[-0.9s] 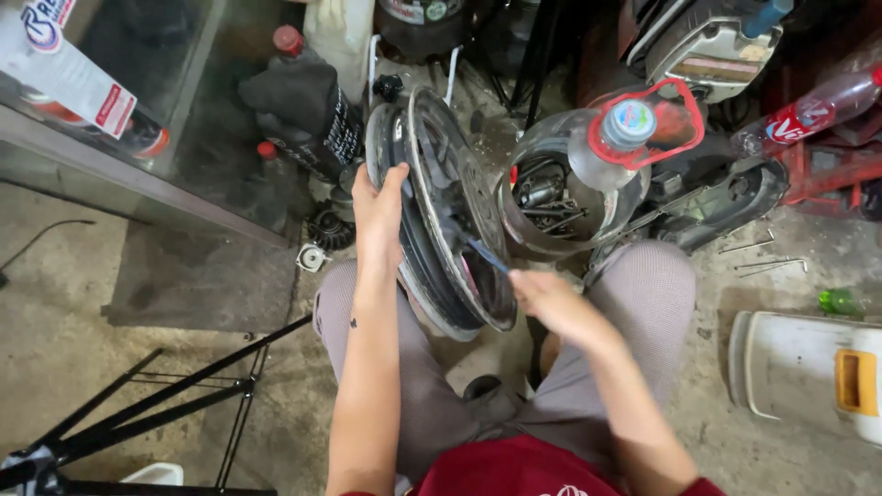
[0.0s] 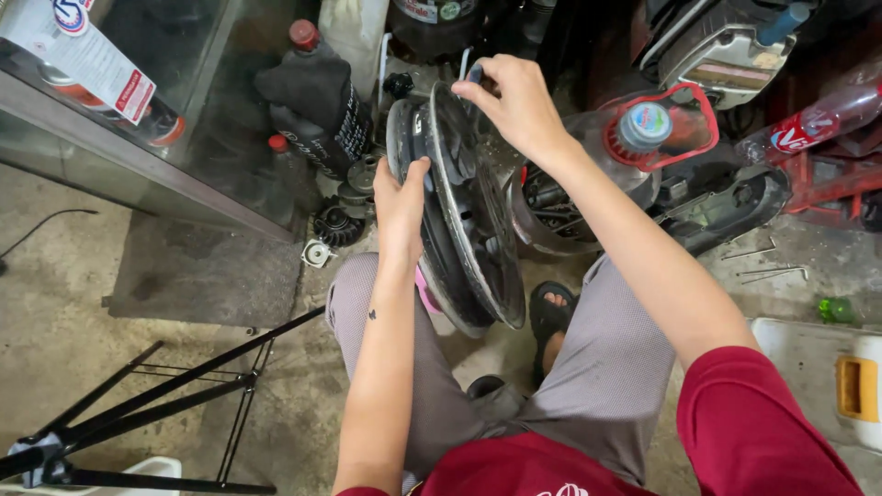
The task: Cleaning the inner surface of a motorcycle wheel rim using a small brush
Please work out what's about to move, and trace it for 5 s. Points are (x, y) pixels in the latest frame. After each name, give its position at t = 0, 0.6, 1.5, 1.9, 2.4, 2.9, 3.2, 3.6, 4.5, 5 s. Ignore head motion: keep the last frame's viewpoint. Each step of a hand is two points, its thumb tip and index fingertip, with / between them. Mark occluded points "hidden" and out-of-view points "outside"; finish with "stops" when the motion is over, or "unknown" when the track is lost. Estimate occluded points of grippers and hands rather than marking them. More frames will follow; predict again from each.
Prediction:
small blue-handled brush: (474, 76) (463, 108) (513, 88) (494, 85) (491, 138) (482, 120) (486, 129) (490, 103) stops
left hand: (422, 157)/(410, 147) (441, 140)/(390, 146) (433, 115)/(415, 135) (447, 128)/(374, 102) (467, 133)/(392, 104) (463, 130)/(392, 105) (453, 128)/(389, 105) stops
right hand: (450, 86)/(482, 100) (452, 117)/(472, 129) (532, 36)/(523, 64) (509, 48)/(503, 68) (513, 123)/(508, 121) (499, 107)/(502, 104) (503, 114)/(507, 112) (502, 98)/(506, 92) stops

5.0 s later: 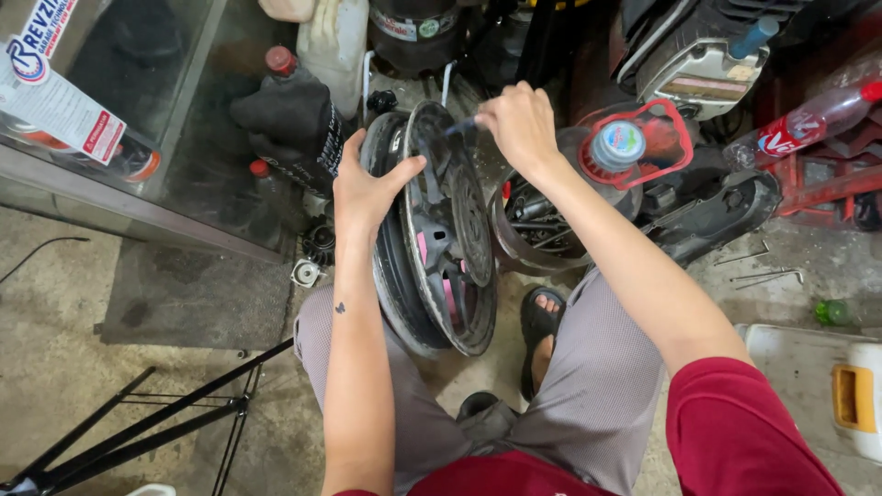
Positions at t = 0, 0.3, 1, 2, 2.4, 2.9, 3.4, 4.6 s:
small blue-handled brush: (463, 127) (490, 109) (463, 126) (481, 90) (460, 109) (451, 106) (465, 117) (460, 135)
right hand: (477, 121)/(481, 116) (504, 104)/(508, 105) (479, 113)/(479, 107) (502, 79)/(504, 68) (471, 98)/(474, 90) (456, 106)/(459, 98) (474, 109)/(479, 104) (486, 116)/(487, 109)

